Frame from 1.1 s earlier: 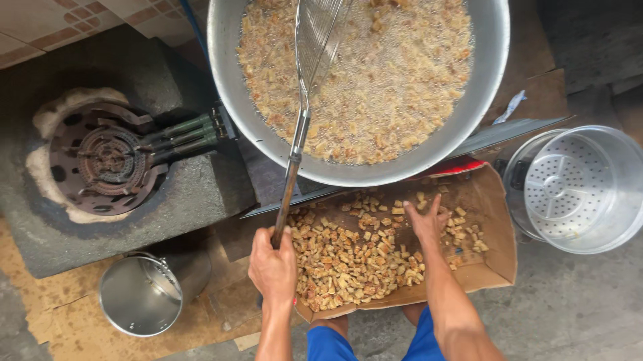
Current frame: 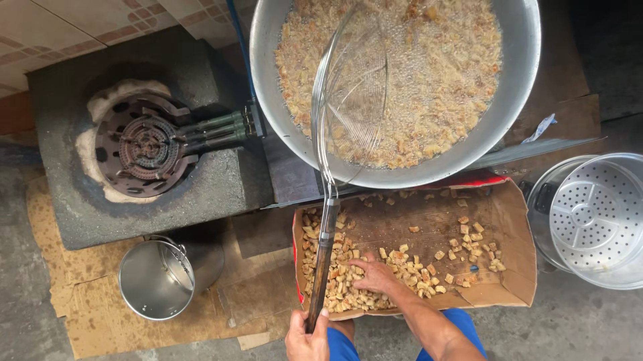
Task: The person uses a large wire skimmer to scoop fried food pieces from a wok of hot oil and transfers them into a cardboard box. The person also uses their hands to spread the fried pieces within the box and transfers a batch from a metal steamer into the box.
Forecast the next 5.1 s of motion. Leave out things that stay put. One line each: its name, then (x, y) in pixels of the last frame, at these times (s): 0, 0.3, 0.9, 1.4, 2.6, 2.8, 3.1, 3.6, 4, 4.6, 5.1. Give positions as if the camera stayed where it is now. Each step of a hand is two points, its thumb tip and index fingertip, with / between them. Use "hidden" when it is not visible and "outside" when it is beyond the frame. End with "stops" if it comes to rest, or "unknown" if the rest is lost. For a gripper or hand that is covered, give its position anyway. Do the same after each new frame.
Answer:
large wire skimmer: (347, 125) (340, 137) (353, 114) (368, 59) (335, 291) (345, 287) (351, 283) (366, 283) (298, 312) (158, 295) (150, 289)
handful of fried food pieces: (354, 274) (359, 277) (385, 210) hidden hidden hidden hidden hidden hidden hidden hidden
left hand: (324, 311)/(315, 316) (321, 318)/(314, 324) (327, 299)/(318, 306) (323, 241)/(313, 242) outside outside outside outside outside outside (216, 349)/(217, 343)
right hand: (354, 289)/(347, 262) (348, 289)/(347, 261) (395, 198)/(385, 181) (464, 132)/(446, 121) outside/(406, 358) (411, 360)/(408, 350) (390, 345)/(394, 329) outside outside (233, 336)/(234, 329) (231, 317)/(233, 299)

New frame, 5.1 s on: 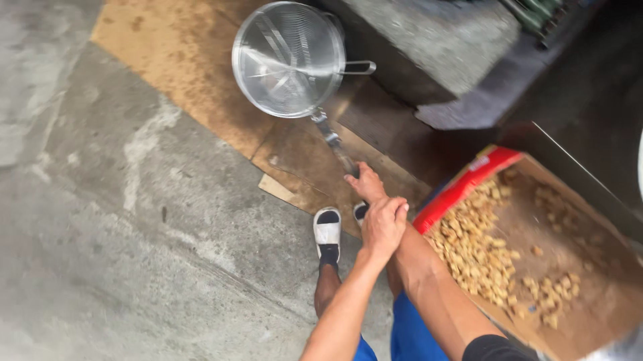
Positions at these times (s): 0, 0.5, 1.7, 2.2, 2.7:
large wire skimmer: (298, 80) (308, 115) (308, 115) (308, 115) hidden
red and brown cardboard box: (527, 256) (530, 272) (519, 350) (497, 228) (375, 37)
left hand: (404, 206)/(403, 202) (504, 249)/(498, 249) (467, 285)/(472, 276) (377, 207)/(376, 203) (257, 47)/(244, 40)
right hand: (347, 178)/(358, 166) (470, 299)/(451, 295) outside (497, 327)/(492, 324) (446, 112)/(447, 123)

